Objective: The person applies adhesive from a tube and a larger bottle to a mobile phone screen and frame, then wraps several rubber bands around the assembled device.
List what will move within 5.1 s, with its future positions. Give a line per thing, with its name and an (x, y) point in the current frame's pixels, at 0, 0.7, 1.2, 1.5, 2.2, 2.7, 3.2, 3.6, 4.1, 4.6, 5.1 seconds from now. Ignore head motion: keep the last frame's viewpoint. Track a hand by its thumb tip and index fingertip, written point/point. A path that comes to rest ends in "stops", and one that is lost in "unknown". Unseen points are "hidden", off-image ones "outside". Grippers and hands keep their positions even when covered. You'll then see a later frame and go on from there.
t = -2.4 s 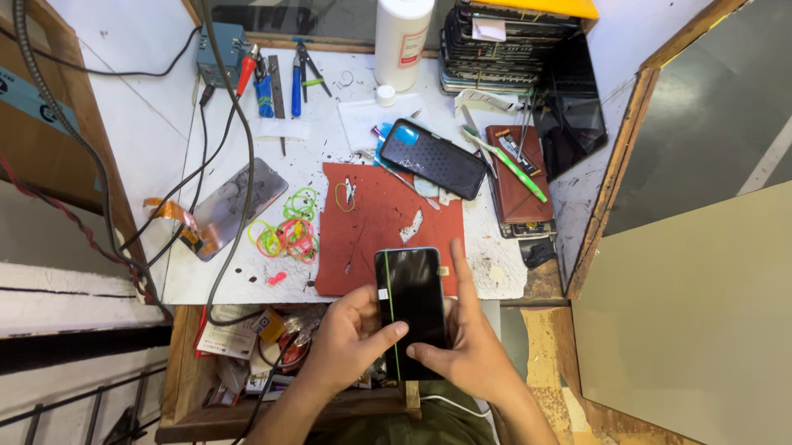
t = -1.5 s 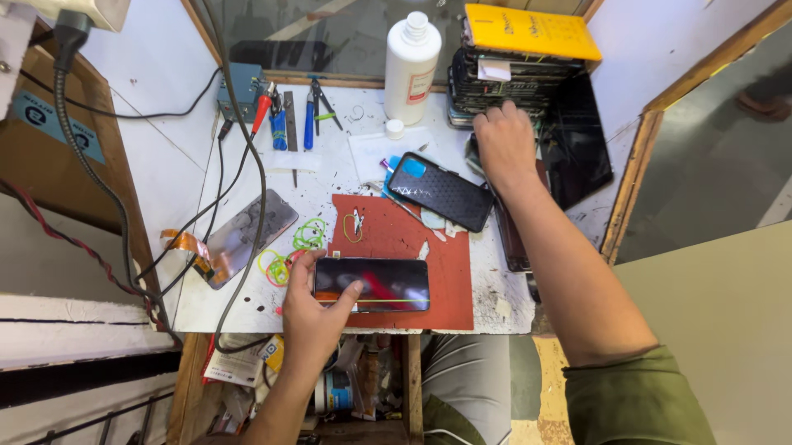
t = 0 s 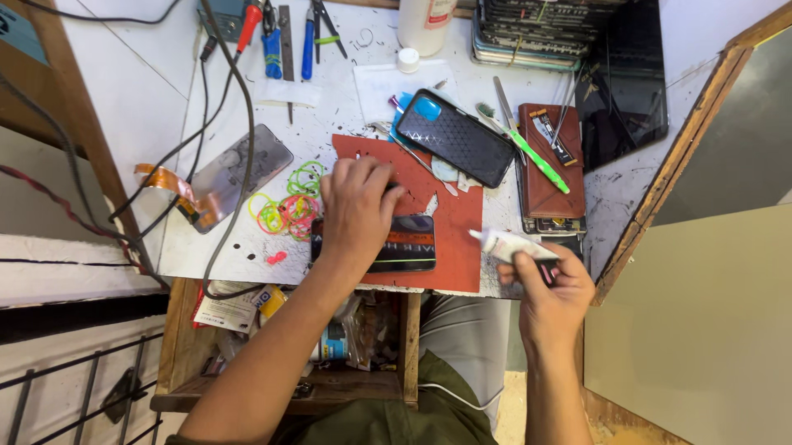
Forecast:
black smartphone with green line on screen: (374, 244) (371, 239) (372, 240) (371, 241) (370, 239) (371, 241) (370, 241) (370, 241) (371, 239) (376, 237) (395, 228)
white adhesive tube: (520, 251) (480, 230) (480, 234) (480, 238) (481, 247) (479, 246) (481, 254) (481, 259) (481, 264) (516, 267) (494, 240)
left hand: (403, 191)/(393, 173) (420, 249)/(422, 223) (420, 251)/(423, 222) (421, 251)/(423, 223) (419, 249)/(422, 222) (420, 250)/(422, 224) (420, 252)/(422, 224) (420, 256)/(420, 224) (419, 255)/(421, 224) (390, 270)/(397, 221) (404, 243)/(422, 216)
right hand: (525, 256)/(534, 248) (477, 234)/(483, 223) (479, 238)/(484, 228) (480, 241)/(484, 234) (478, 251)/(482, 242) (478, 250)/(483, 242) (479, 257)/(484, 248) (479, 263)/(483, 254) (478, 267)/(482, 258) (516, 272)/(521, 263) (494, 247)/(504, 237)

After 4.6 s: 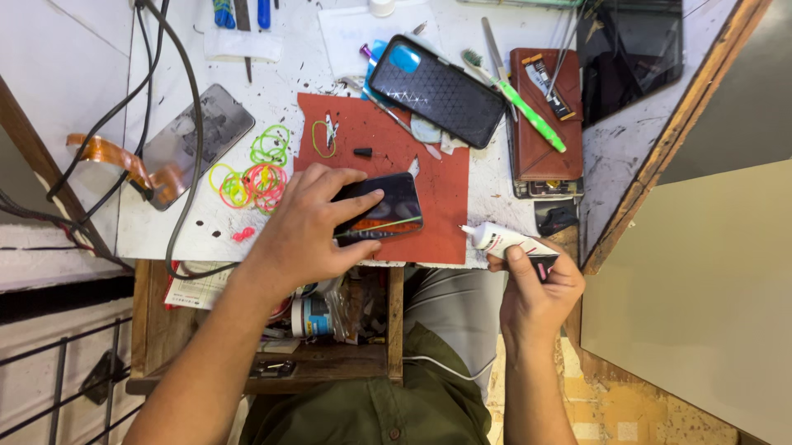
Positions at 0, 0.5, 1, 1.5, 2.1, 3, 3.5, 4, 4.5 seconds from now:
black smartphone with green line on screen: (356, 213) (377, 203) stops
white adhesive tube: (511, 246) (489, 216) (486, 219) (480, 221) (482, 219) (463, 229) (452, 236) (440, 242) (430, 247)
left hand: (373, 249)/(379, 194) (389, 218)/(408, 188) stops
right hand: (512, 249)/(518, 239) (489, 221)/(501, 210) (486, 220)/(496, 210) (479, 225)/(491, 216) (482, 222)/(493, 212) (463, 232)/(473, 223) (451, 236)/(461, 226) (440, 243)/(447, 234) (431, 249)/(438, 239)

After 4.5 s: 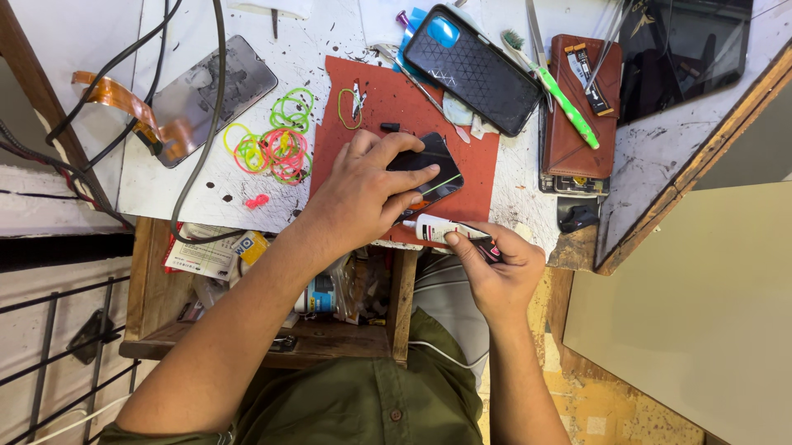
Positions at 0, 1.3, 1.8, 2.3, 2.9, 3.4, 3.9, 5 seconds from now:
black smartphone with green line on screen: (400, 187) (394, 187) (390, 187) (391, 187) (391, 187) (390, 187) (382, 195) (393, 201)
white adhesive tube: (453, 234) (430, 243) (419, 246) (411, 250) (421, 253) (552, 181) hidden (545, 172)
small dirty white cloth: (483, 127) (483, 127) (483, 127) (483, 127) (483, 127) (483, 127) (492, 115) (568, 218)
left hand: (418, 201)/(436, 175) (414, 203)/(432, 175) (413, 203)/(432, 174) (412, 202)/(431, 173) (412, 202)/(432, 173) (404, 224)/(408, 171) (365, 210)/(363, 169) (520, 7)/outside
right hand: (454, 235)/(462, 226) (429, 245)/(437, 236) (416, 248)/(425, 239) (409, 253)/(415, 244) (417, 257)/(424, 244) (549, 182)/(576, 168) (491, 124)/(488, 118) (602, 234)/(590, 211)

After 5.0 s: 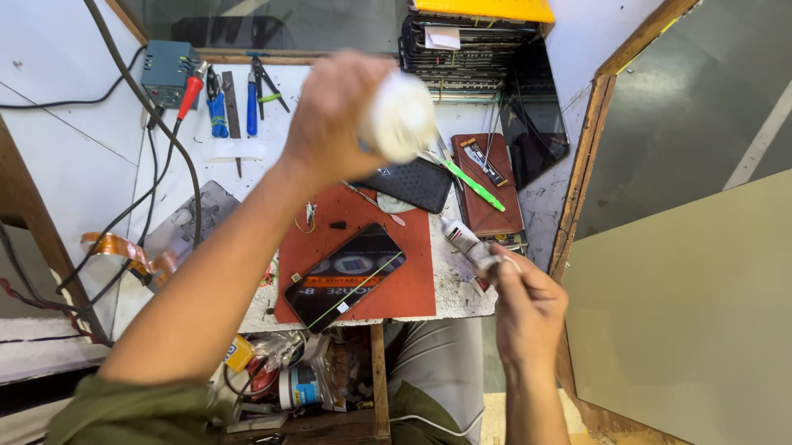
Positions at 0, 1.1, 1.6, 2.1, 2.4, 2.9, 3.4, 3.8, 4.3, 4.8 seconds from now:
large white plastic bottle: (394, 116) (358, 171) (354, 169) (376, 165) (352, 28) (360, 67) stops
small dirty white cloth: (497, 265) (456, 244) (454, 245) (466, 233) (497, 269) (424, 255) (409, 262) (405, 264) (391, 275) (376, 288)
left hand: (395, 137)/(390, 74) (393, 191)/(410, 176) (388, 186)/(403, 175) (394, 184)/(401, 142) (379, 51)/outside (370, 105)/(334, 68) (368, 267)/(378, 253) stops
right hand: (509, 266)/(496, 252) (462, 256)/(468, 235) (459, 256)/(465, 235) (472, 242)/(479, 220) (505, 276)/(515, 257) (432, 252)/(429, 237) (409, 261)/(404, 252) (402, 273)/(390, 261) (378, 306)/(359, 285) (372, 298)/(352, 285)

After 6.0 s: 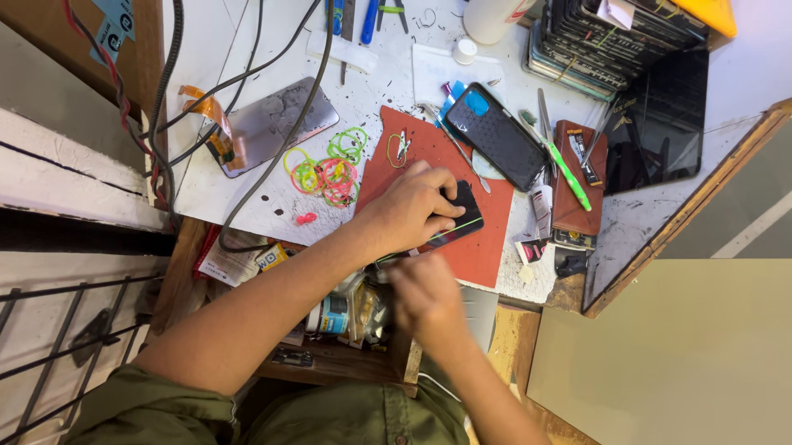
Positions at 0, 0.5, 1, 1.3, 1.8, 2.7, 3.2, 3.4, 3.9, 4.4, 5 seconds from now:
black smartphone with green line on screen: (421, 222) (424, 225) (424, 226) (422, 225) (421, 226) (421, 225) (423, 219) (425, 216) (427, 195) (428, 199) (404, 202)
white adhesive tube: (541, 216) (541, 216) (541, 216) (541, 216) (541, 216) (541, 216) (541, 216) (541, 216) (557, 252) (495, 267) (534, 268)
small dirty white cloth: hidden (405, 269) (480, 223) (465, 190) (477, 220) (464, 190) (611, 155) stops
left hand: (449, 225)/(460, 214) (449, 227)/(463, 215) (450, 226)/(463, 214) (447, 224)/(462, 216) (449, 222)/(458, 216) (446, 227)/(461, 217) (447, 253)/(450, 176) (436, 243)/(461, 172) (415, 237)/(452, 237) (440, 247)/(449, 200) (423, 226)/(425, 173)
right hand: (408, 285)/(402, 261) (427, 279)/(420, 259) (487, 219)/(491, 214) (472, 185)/(478, 182) (477, 208)/(481, 203) (468, 182)/(472, 177) (652, 186)/(677, 167) (542, 237)/(575, 211) (583, 259)/(579, 256) (502, 274)/(511, 259) (544, 276)/(556, 264)

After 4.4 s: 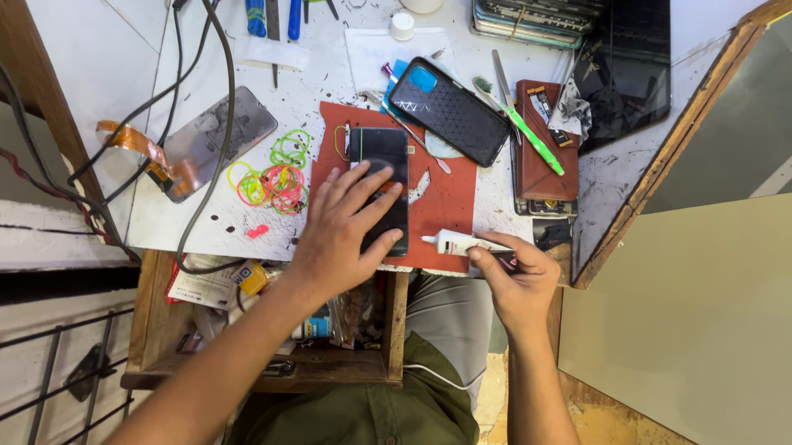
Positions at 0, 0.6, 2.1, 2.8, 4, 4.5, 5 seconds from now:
black smartphone with green line on screen: (379, 192) (355, 199) (370, 194) stops
white adhesive tube: (473, 247) (514, 243) (422, 271) (427, 265) (430, 253) (432, 242) (434, 231)
left hand: (401, 239)/(401, 189) (381, 219)/(371, 165) (372, 238)/(383, 208) stops
right hand: (474, 255)/(482, 238) (516, 251)/(528, 236) (422, 275)/(430, 260) (427, 270)/(436, 256) (430, 257)/(440, 244) (433, 246)/(444, 233) (435, 235)/(447, 221)

